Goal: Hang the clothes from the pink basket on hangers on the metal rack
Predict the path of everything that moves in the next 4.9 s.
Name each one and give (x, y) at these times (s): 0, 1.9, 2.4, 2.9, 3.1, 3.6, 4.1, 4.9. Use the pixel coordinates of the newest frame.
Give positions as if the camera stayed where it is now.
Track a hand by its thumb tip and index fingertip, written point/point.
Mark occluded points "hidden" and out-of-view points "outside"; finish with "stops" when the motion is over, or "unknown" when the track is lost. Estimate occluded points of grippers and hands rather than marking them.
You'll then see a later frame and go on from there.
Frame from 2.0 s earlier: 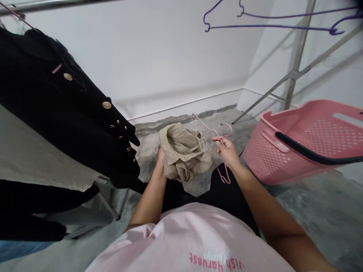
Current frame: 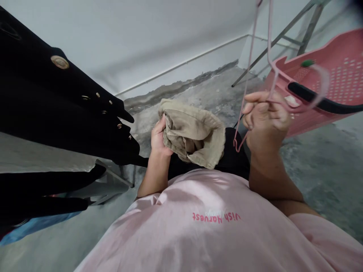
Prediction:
beige shorts: (192, 134) (199, 136) (195, 138) (201, 138) (207, 128) (205, 129) (204, 133) (195, 140)
pink hanger: (269, 79) (236, 114) (217, 125) (219, 124) (246, 108) (245, 110) (231, 113) (178, 115)
left hand: (166, 111)/(174, 113) (157, 120)/(152, 113) (150, 122)/(151, 119) (172, 121)/(170, 119) (186, 129)/(170, 104) (161, 116)/(164, 121) (167, 118)/(164, 111) (153, 115)/(147, 109)
right hand: (270, 98)/(251, 98) (238, 116)/(231, 121) (223, 129)/(215, 125) (215, 125)/(212, 126) (238, 109)/(232, 112) (238, 110)/(232, 113) (226, 115)/(223, 116) (235, 137)/(240, 141)

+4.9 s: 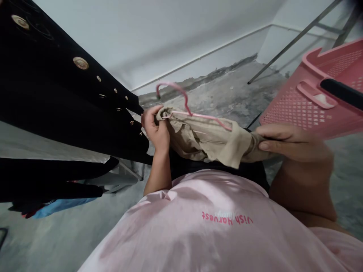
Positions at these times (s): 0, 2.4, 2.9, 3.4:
right hand: (253, 140)/(257, 144) (193, 159)/(187, 152) (199, 145)/(194, 139) (323, 93)/(332, 85)

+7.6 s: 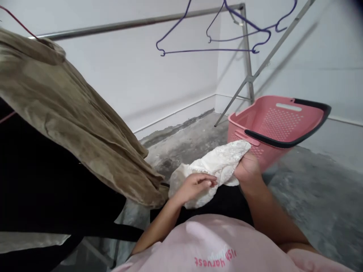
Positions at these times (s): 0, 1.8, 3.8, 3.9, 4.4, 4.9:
white lace underwear: (210, 170) (206, 193) (182, 177) (183, 174) (198, 176) (194, 175)
purple hanger: (213, 30) (204, 19) (191, 145) (200, 145) (214, 133) (214, 137)
left hand: (211, 178)/(213, 180) (224, 214)/(211, 217) unknown
right hand: (236, 143)/(234, 150) (221, 2)/(209, 27) (191, 174)/(188, 167) (196, 169)/(194, 164) (207, 163)/(212, 165) (207, 162)/(204, 159)

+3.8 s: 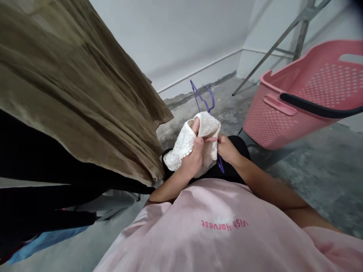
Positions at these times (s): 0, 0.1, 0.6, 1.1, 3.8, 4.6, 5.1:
white lace underwear: (194, 144) (196, 140) (212, 143) (208, 142) (203, 144) (218, 144) (219, 144)
purple hanger: (206, 110) (218, 110) (240, 93) (239, 100) (214, 117) (246, 113) (245, 109)
right hand: (204, 141)/(201, 135) (210, 136)/(208, 132) (225, 129)/(229, 133) (224, 129)/(221, 126) (214, 139)/(210, 128) (234, 128)/(235, 129) (237, 135)/(235, 134)

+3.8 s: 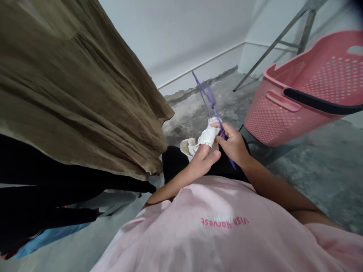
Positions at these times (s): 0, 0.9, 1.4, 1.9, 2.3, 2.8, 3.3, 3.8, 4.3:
white lace underwear: (203, 141) (218, 142) (219, 142) (220, 143) (221, 144) (216, 139) (196, 147) stops
purple hanger: (214, 113) (248, 109) (247, 106) (259, 102) (272, 104) (292, 105) (299, 100) (262, 89) (268, 94)
left hand: (222, 150)/(221, 144) (198, 140)/(192, 130) (200, 140)/(194, 128) (189, 145)/(193, 138) (186, 145)/(191, 134) (172, 136)/(173, 127) (178, 140)/(177, 124) (179, 136)/(177, 122) (182, 132)/(179, 120)
right hand: (214, 137)/(211, 125) (236, 125)/(237, 126) (238, 133)/(236, 131) (245, 126)/(245, 124) (249, 124)/(251, 122) (270, 113)/(271, 113) (262, 116)/(281, 94) (278, 113)/(257, 120) (286, 120)/(265, 134)

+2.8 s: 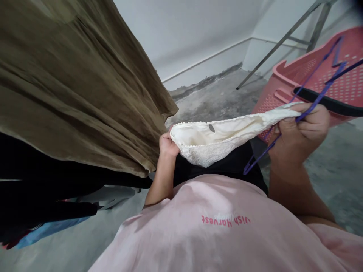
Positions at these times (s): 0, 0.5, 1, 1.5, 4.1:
white lace underwear: (221, 138) (199, 145) (198, 146) (199, 145) (219, 144)
purple hanger: (309, 104) (318, 99) (276, 86) (285, 91) (238, 127)
left hand: (175, 134)/(176, 124) (181, 138)/(181, 121) (183, 134)/(181, 119) (186, 130)/(183, 117) (188, 136)/(183, 120)
right hand: (284, 112)/(284, 112) (274, 115)/(296, 92) (292, 113)/(267, 120) (304, 120)/(277, 134) (244, 128)/(247, 138)

